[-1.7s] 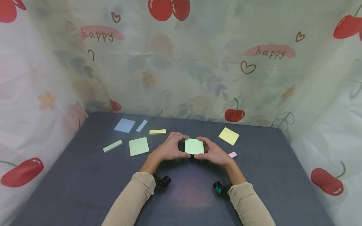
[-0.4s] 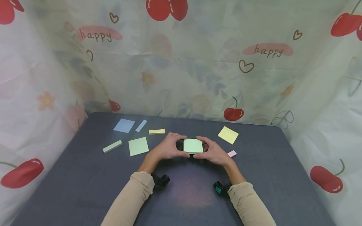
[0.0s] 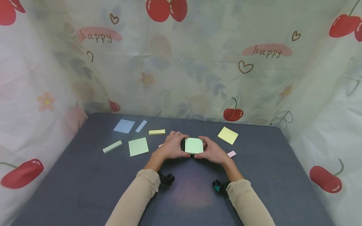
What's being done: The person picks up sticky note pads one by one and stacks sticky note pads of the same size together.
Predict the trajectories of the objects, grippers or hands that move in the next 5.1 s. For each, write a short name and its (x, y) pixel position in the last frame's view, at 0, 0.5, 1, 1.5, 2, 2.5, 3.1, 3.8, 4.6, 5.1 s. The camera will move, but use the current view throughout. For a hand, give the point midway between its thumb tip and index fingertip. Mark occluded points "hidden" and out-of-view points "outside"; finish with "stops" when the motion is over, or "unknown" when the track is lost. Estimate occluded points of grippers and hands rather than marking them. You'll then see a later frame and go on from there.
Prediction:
right hand: (196, 145) (197, 146) (197, 146) (198, 143) (201, 137) (207, 134) (216, 130) (225, 132) stops

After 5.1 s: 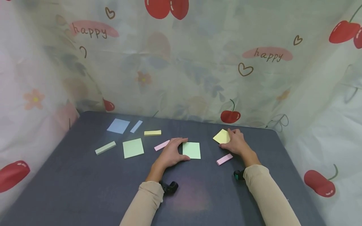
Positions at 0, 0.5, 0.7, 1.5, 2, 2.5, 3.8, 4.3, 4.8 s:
yellow square sticky note pad: (222, 137) (221, 134) (219, 132) (209, 135) (202, 144) (198, 147) (192, 150) stops
right hand: (222, 135) (221, 133) (218, 132) (210, 131) (202, 140) (199, 145) (195, 146) stops

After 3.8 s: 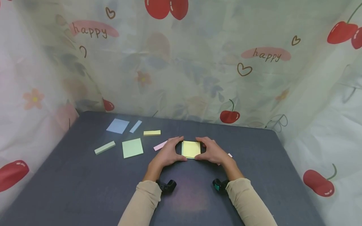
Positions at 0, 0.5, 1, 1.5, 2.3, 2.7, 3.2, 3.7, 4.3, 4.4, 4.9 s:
left hand: (186, 146) (185, 146) (185, 146) (186, 146) (188, 141) (177, 139) (159, 139) (142, 141) (137, 142) (137, 143) (138, 145)

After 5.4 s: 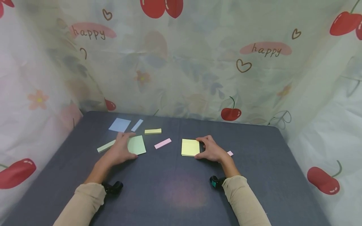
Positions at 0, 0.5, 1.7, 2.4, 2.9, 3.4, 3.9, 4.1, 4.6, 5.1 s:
light green square sticky note pad: (136, 145) (136, 144) (166, 138) (182, 138) (184, 140) (186, 140) (186, 139) (187, 139) (184, 140) (186, 145)
left hand: (137, 143) (137, 142) (166, 137) (183, 137) (185, 140) (187, 140) (187, 138) (187, 138) (186, 140) (188, 143)

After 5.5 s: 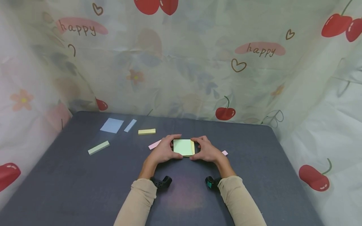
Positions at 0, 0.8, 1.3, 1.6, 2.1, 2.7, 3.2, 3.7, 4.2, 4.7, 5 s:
left hand: (183, 144) (180, 144) (181, 145) (181, 146) (181, 145) (180, 146) (183, 143) (176, 134) (161, 128) (142, 121) (133, 122)

